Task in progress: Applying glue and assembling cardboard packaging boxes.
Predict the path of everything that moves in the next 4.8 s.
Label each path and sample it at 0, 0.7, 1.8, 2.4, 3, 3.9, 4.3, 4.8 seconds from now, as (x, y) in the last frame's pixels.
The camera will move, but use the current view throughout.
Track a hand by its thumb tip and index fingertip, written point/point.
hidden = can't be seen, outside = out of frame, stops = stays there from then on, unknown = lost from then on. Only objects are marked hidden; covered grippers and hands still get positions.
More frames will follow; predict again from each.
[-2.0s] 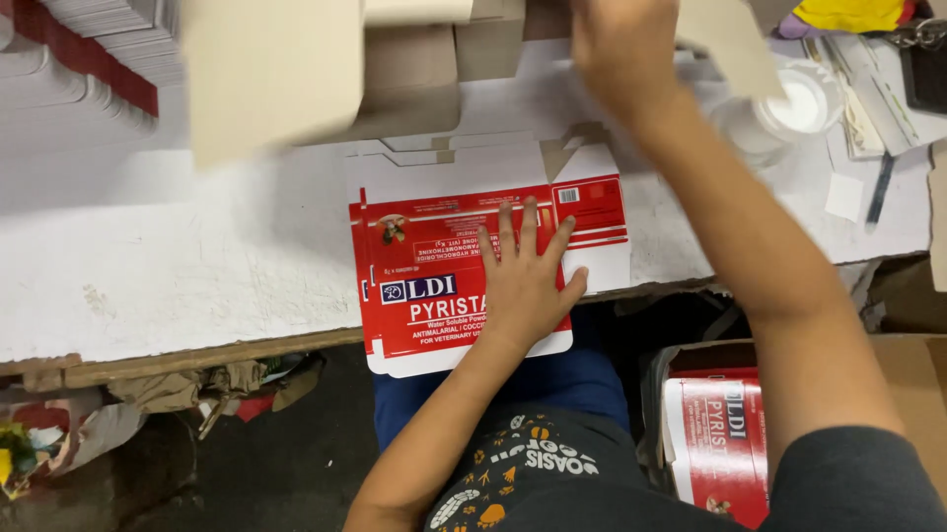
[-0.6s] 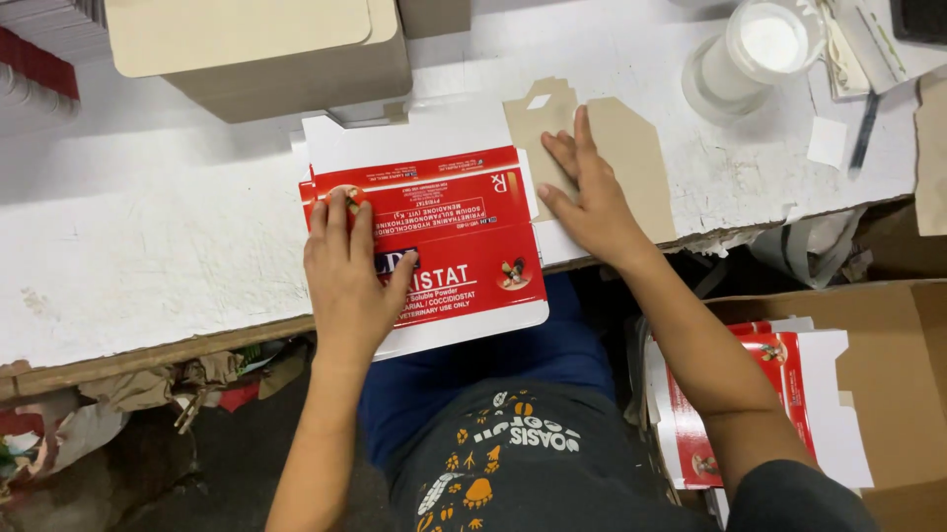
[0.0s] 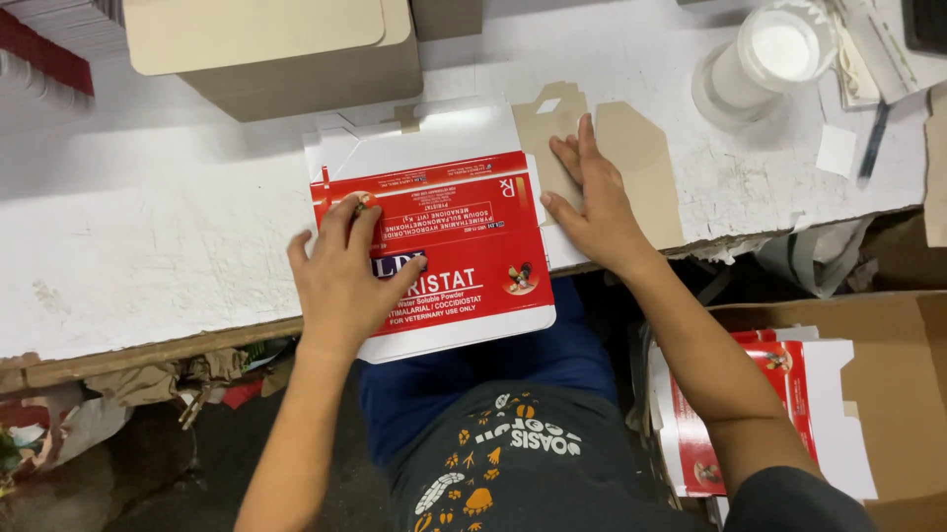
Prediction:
red and white carton blank with brown back: (259, 30) (259, 30) (259, 30) (259, 30) (259, 30) (321, 172) (343, 224) (469, 220)
left hand: (418, 266)/(373, 210) (487, 349)/(457, 265) (419, 264)/(370, 211) (421, 260)/(370, 205) (548, 234)/(534, 181) (536, 225)/(520, 178) (341, 223)/(343, 168) (443, 251)/(400, 197)
right hand: (544, 196)/(589, 110) (560, 183)/(537, 160) (620, 185)/(644, 114) (551, 206)/(560, 147) (552, 51)/outside unknown

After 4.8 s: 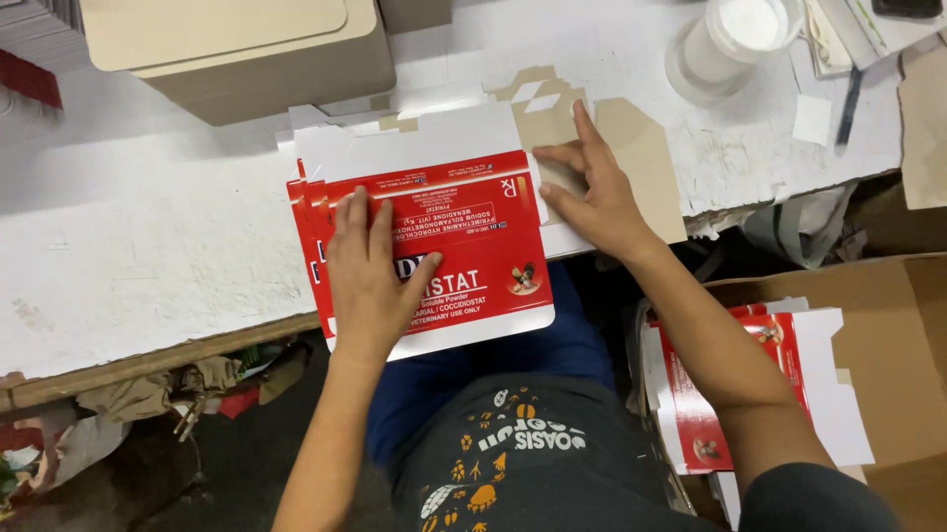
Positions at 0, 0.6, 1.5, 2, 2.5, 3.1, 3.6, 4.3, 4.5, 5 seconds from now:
red and white carton blank with brown back: (459, 229) (455, 233) (477, 212) (467, 220) (451, 224) (452, 222) (455, 218) (448, 221) (447, 218) (441, 212)
left hand: (434, 257)/(386, 206) (432, 261)/(377, 213) (484, 345)/(437, 261) (479, 345)/(435, 257) (480, 347)/(432, 261) (482, 344)/(434, 257) (448, 306)/(411, 244) (433, 294)/(368, 224) (432, 293)/(369, 223) (543, 209)/(526, 153)
right hand: (545, 188)/(584, 99) (558, 180)/(593, 90) (717, 71)/(767, 38) (610, 166)/(594, 144) (545, 156)/(530, 147) (553, 194)/(540, 187) (656, 136)/(676, 81) (552, 185)/(559, 124) (551, 185)/(557, 124) (547, 133)/(558, 39)

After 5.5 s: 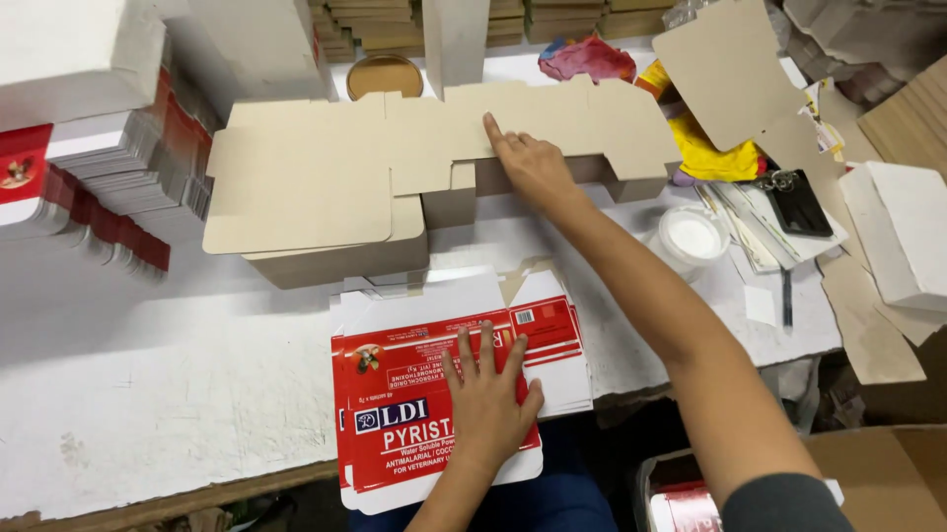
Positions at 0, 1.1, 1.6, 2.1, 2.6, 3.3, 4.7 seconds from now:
red and white carton blank with brown back: (422, 145) (395, 401) (476, 404) (475, 408) (473, 405) (473, 405) (457, 392)
left hand: (535, 381)/(519, 334) (371, 420)/(371, 365) (431, 436)/(412, 384) (430, 434)/(410, 383) (494, 524)/(467, 433) (499, 523)/(469, 435) (421, 430)/(370, 369)
right hand: (515, 156)/(491, 112) (523, 384)/(529, 337) (549, 364)/(571, 295) (542, 365)/(555, 299) (561, 350)/(541, 334) (556, 359)/(543, 351) (545, 365)/(548, 314)

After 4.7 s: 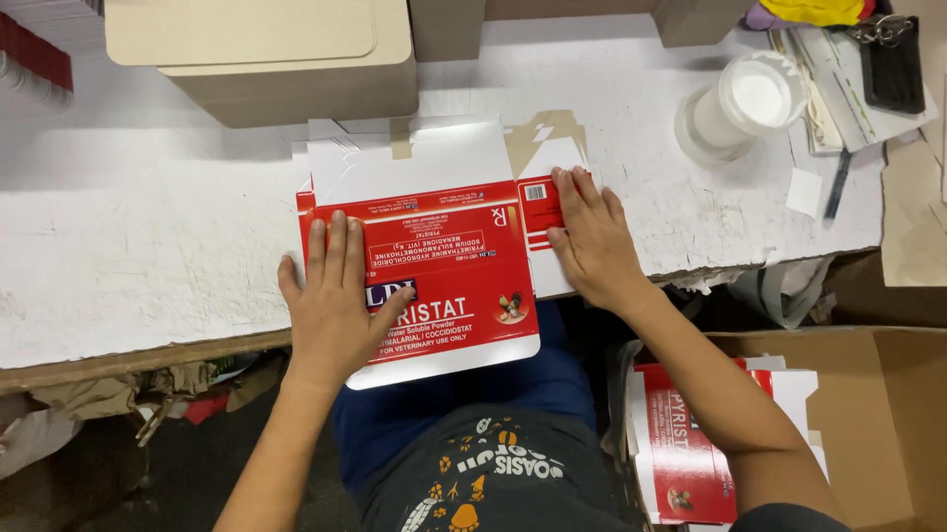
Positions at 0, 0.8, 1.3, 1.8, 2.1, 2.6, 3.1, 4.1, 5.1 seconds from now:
red and white carton blank with brown back: (240, 30) (240, 30) (240, 30) (297, 143) (330, 207) (399, 254) (439, 260) (459, 256) (451, 254)
left hand: (409, 292)/(349, 222) (529, 268)/(518, 208) (529, 265)/(518, 207) (530, 265)/(518, 207) (526, 270)/(512, 220) (478, 265)/(465, 241) (394, 278)/(378, 228) (428, 310)/(405, 275) (457, 380)/(425, 290)
right hand: (552, 231)/(564, 171) (546, 230)/(571, 156) outside unknown

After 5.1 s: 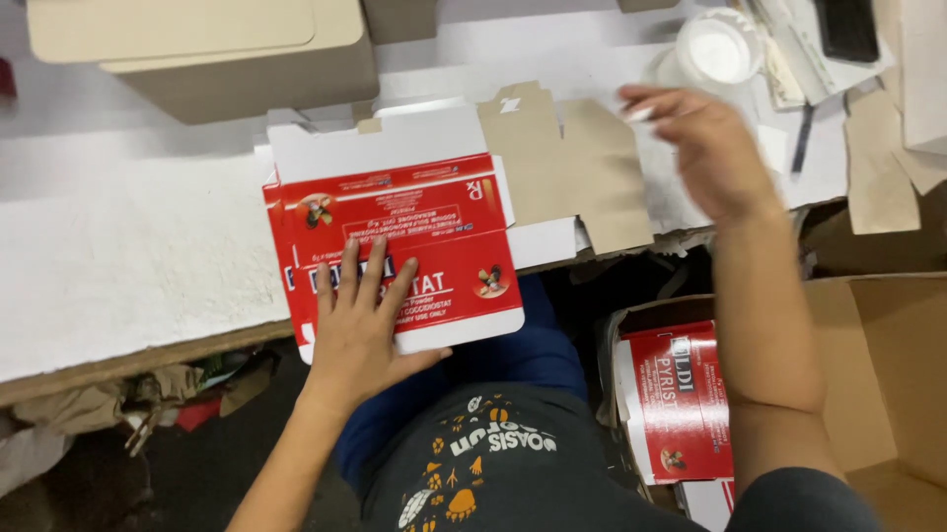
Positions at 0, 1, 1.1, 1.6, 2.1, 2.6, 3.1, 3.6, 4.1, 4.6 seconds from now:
red and white carton blank with brown back: (429, 229) (429, 232) (432, 229) (426, 233) (416, 235) stops
red and white carton blank with brown back: (170, 27) (170, 27) (170, 27) (170, 27) (170, 27) (170, 27) (170, 27) (237, 131) (280, 198) (363, 212)
left hand: (444, 353)/(406, 265) (449, 355)/(410, 266) (449, 355)/(410, 264) (376, 275)/(329, 217) (374, 271)/(327, 215) (485, 246)/(454, 180) (516, 247)/(502, 187) (514, 246)/(499, 187) (512, 254)/(493, 213) (386, 249)/(371, 229)
right hand: (657, 135)/(642, 126) (531, 216)/(513, 203) (539, 235)/(515, 220) (649, 174)/(642, 98) (521, 204)/(528, 143) (517, 206)/(527, 143) outside unknown

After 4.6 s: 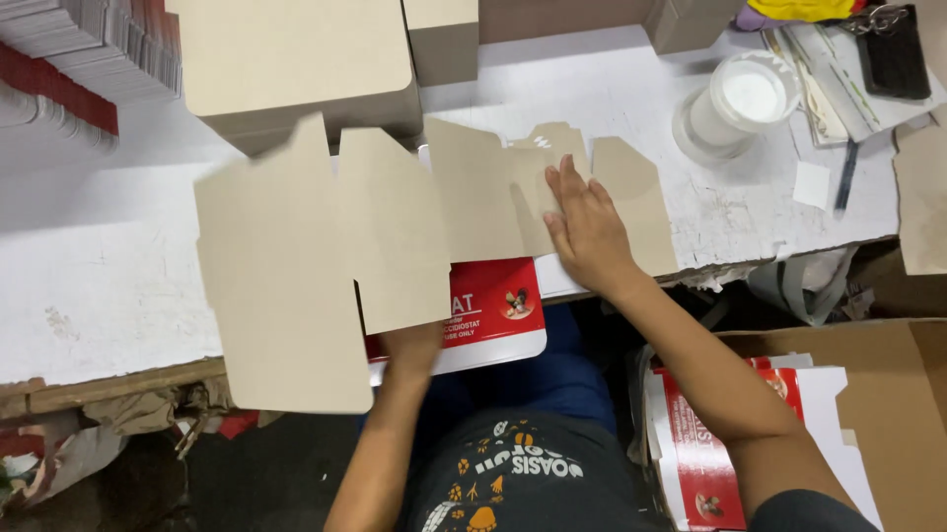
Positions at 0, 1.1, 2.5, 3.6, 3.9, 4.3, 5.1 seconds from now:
red and white carton blank with brown back: (414, 236) (458, 256) (467, 253) (466, 252) (450, 254) stops
red and white carton blank with brown back: (303, 47) (303, 47) (303, 47) (303, 47) (303, 47) outside (271, 125)
left hand: (431, 270)/(418, 251) (441, 291)/(410, 246) (495, 374)/(461, 287) (451, 276)/(422, 223) (556, 261)/(540, 207) (548, 252)/(529, 198) (521, 255)/(506, 214)
right hand: (549, 213)/(563, 157) (541, 222)/(583, 148) (633, 238)/(615, 203) (562, 238)/(571, 179) (553, 231)/(569, 157) (438, 27)/outside (413, 207)/(350, 155)

